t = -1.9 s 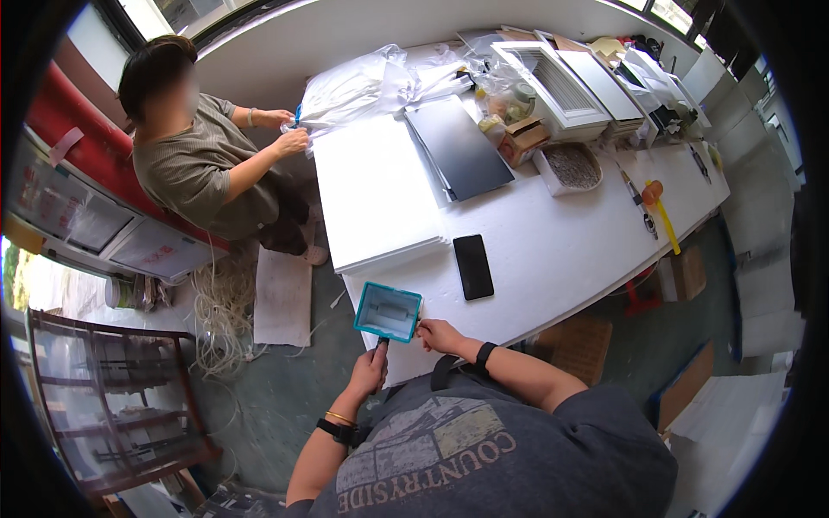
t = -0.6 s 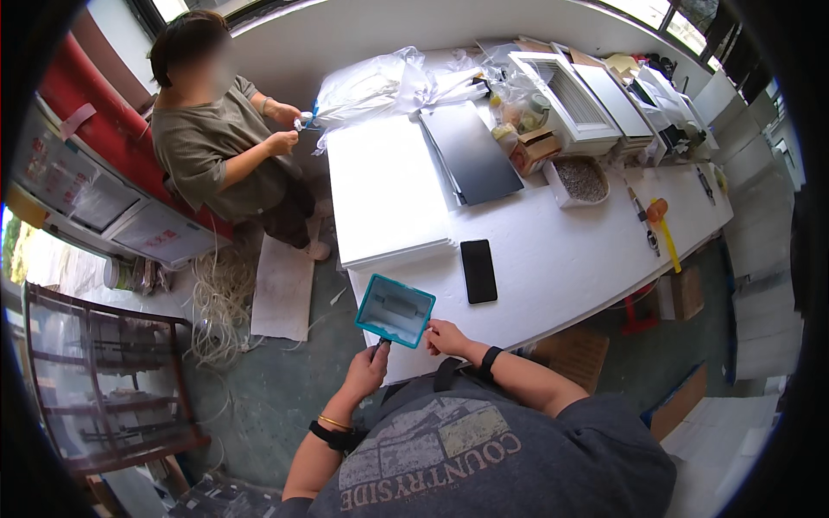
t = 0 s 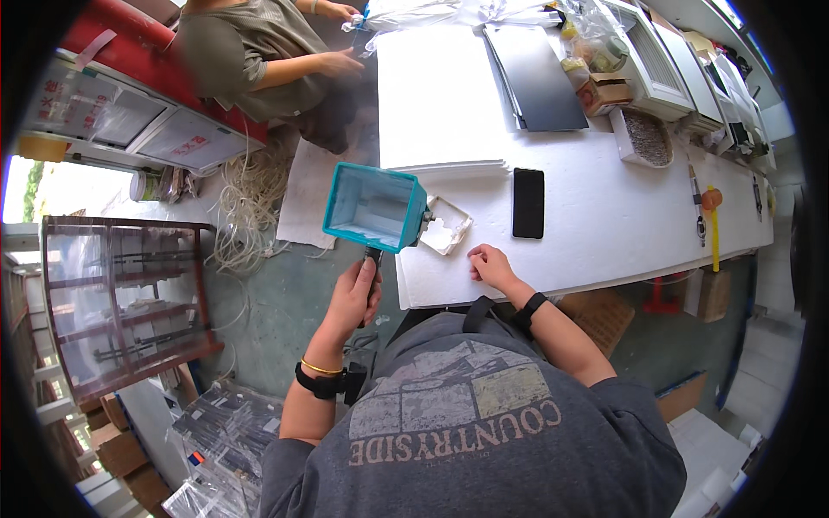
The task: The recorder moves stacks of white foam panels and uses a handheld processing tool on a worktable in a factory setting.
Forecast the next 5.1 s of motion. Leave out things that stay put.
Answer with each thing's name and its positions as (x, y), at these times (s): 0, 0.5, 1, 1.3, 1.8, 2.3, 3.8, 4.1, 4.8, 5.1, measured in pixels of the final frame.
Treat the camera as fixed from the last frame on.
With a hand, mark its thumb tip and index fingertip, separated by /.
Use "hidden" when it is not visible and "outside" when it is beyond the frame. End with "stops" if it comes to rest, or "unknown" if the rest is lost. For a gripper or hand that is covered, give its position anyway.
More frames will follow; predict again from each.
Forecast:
teal hopper glue applicator with black handle: (374, 210) (385, 191) (336, 158) (335, 159) (339, 147) (333, 124) (323, 112) (326, 119) stops
left hand: (369, 259)/(377, 283) (373, 243)/(378, 268) (312, 202)/(318, 228) (303, 197)/(318, 223) (308, 189)/(324, 214) (312, 158)/(318, 193) (301, 138)/(304, 156) (305, 145)/(308, 163) stops
right hand: (472, 258)/(470, 257) (448, 248)/(463, 241) (466, 230)/(471, 235) (474, 239)/(493, 244) (477, 241)/(482, 246) (461, 263)/(467, 257) (489, 288)/(485, 297) (481, 286)/(477, 291) stops

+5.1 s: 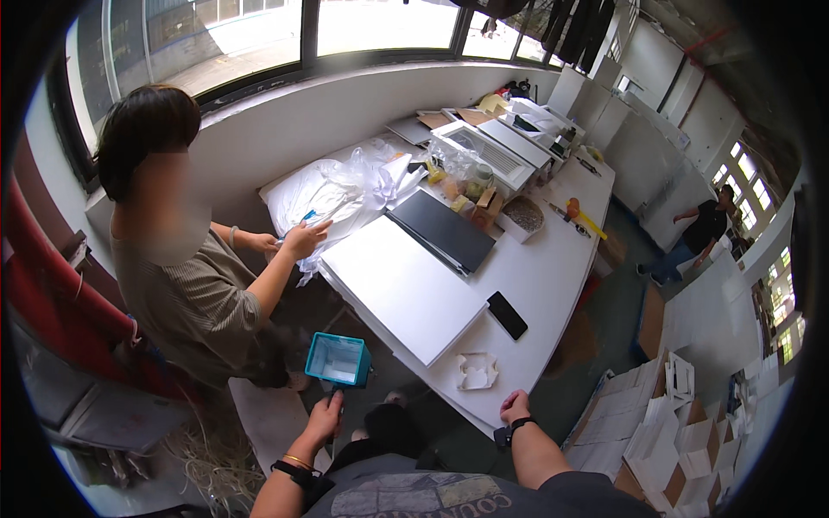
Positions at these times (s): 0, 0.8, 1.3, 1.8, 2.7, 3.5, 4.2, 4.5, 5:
teal hopper glue applicator with black handle: (338, 360) (342, 360) (340, 357) (340, 356) (342, 361) (336, 358) (335, 358) (324, 354) (313, 343)
left hand: (338, 394)/(343, 410) (344, 392)/(347, 409) (342, 388)/(347, 404) (344, 387)/(347, 404) (348, 393)/(347, 409) (341, 390)/(344, 407) (342, 389)/(345, 406) (334, 386)/(333, 405) (328, 373)/(325, 389)

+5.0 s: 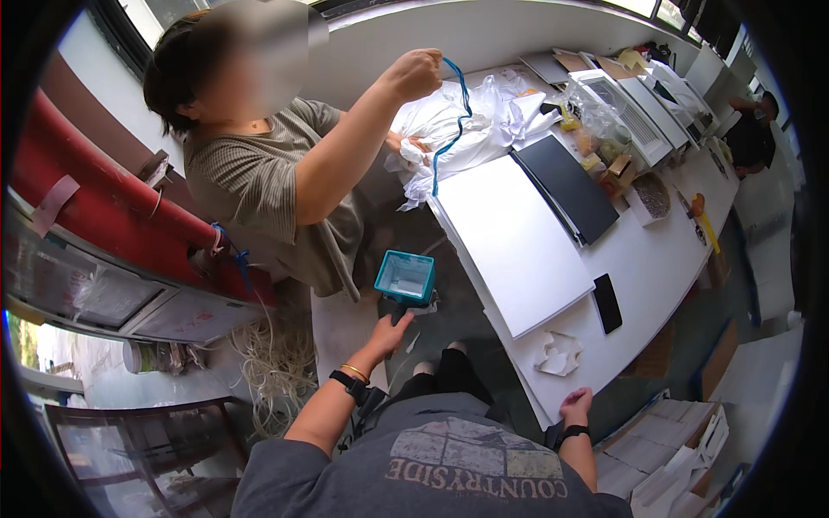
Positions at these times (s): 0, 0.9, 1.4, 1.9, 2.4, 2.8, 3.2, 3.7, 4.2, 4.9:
teal hopper glue applicator with black handle: (405, 278) (408, 256) (394, 238) (390, 223) stops
left hand: (412, 314)/(404, 327) (410, 283)/(411, 302) (397, 263)/(397, 281) (391, 247)/(391, 264) (388, 236)/(387, 254) stops

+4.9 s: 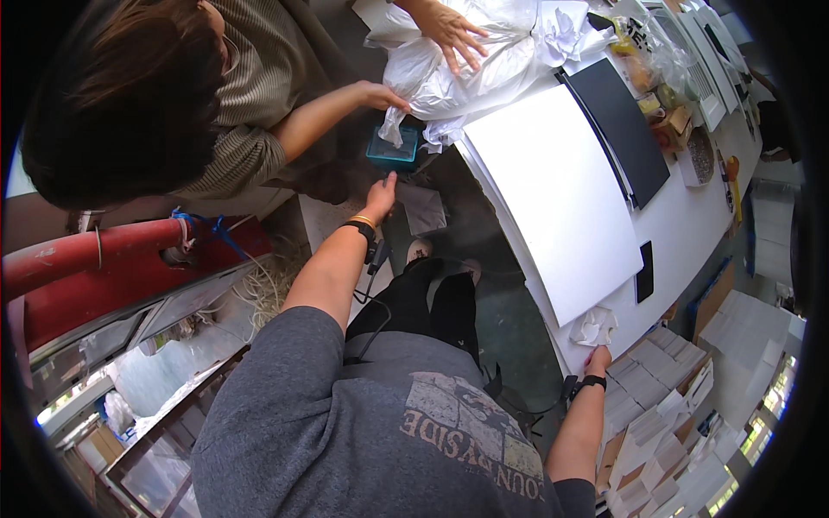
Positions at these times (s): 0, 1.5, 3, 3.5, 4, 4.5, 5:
left hand: (394, 172)/(394, 188) (392, 171)/(393, 188) (395, 169)/(394, 185) (394, 165)/(393, 181) (393, 161)/(391, 175) (394, 158)/(393, 172) (394, 154)/(394, 166)

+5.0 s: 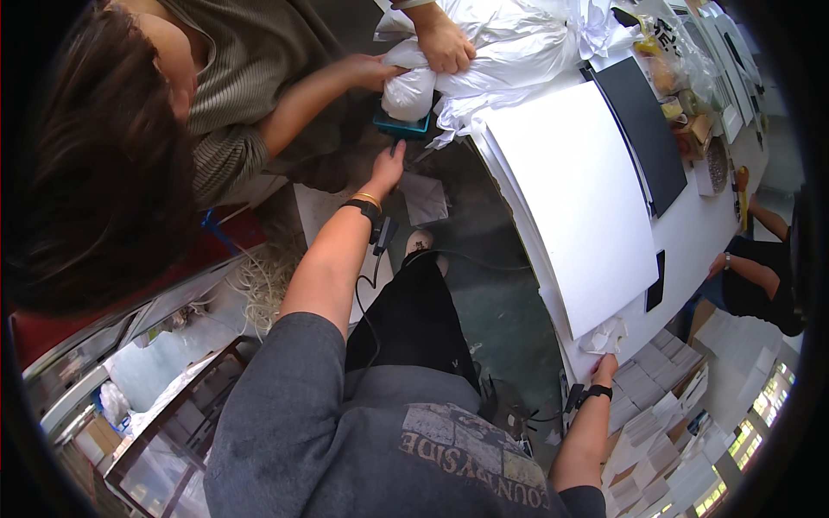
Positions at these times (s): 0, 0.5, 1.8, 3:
teal hopper glue applicator with black handle: (403, 120) (403, 122) (394, 112) (392, 106)
right hand: (612, 345)/(603, 356) (613, 349)/(605, 358) (615, 342)/(605, 355) (507, 369)/(500, 369)

